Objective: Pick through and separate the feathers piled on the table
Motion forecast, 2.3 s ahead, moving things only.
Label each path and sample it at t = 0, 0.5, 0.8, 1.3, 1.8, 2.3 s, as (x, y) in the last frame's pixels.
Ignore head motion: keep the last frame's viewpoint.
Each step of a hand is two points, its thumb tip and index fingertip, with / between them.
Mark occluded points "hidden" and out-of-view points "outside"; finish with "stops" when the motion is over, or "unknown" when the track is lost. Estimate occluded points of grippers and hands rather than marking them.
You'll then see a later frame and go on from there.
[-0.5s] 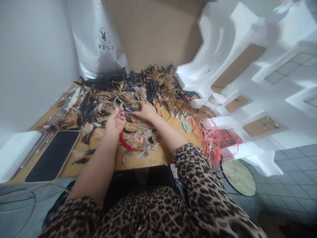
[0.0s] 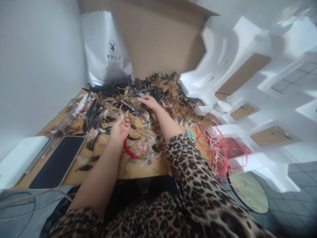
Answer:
clump of loose brown and black feathers: (136, 104) (135, 104) (137, 110) (132, 111) (138, 109) (135, 116)
left hand: (124, 117)/(124, 116) (124, 117)/(124, 116) (123, 117)/(123, 116) (120, 116)/(120, 116) (119, 116)/(119, 116) (115, 115)/(115, 115)
right hand: (139, 100)/(141, 101) (139, 107)/(139, 102) (140, 115)/(139, 115) (136, 117)/(130, 105) (141, 108)/(138, 105) (138, 113)/(137, 112)

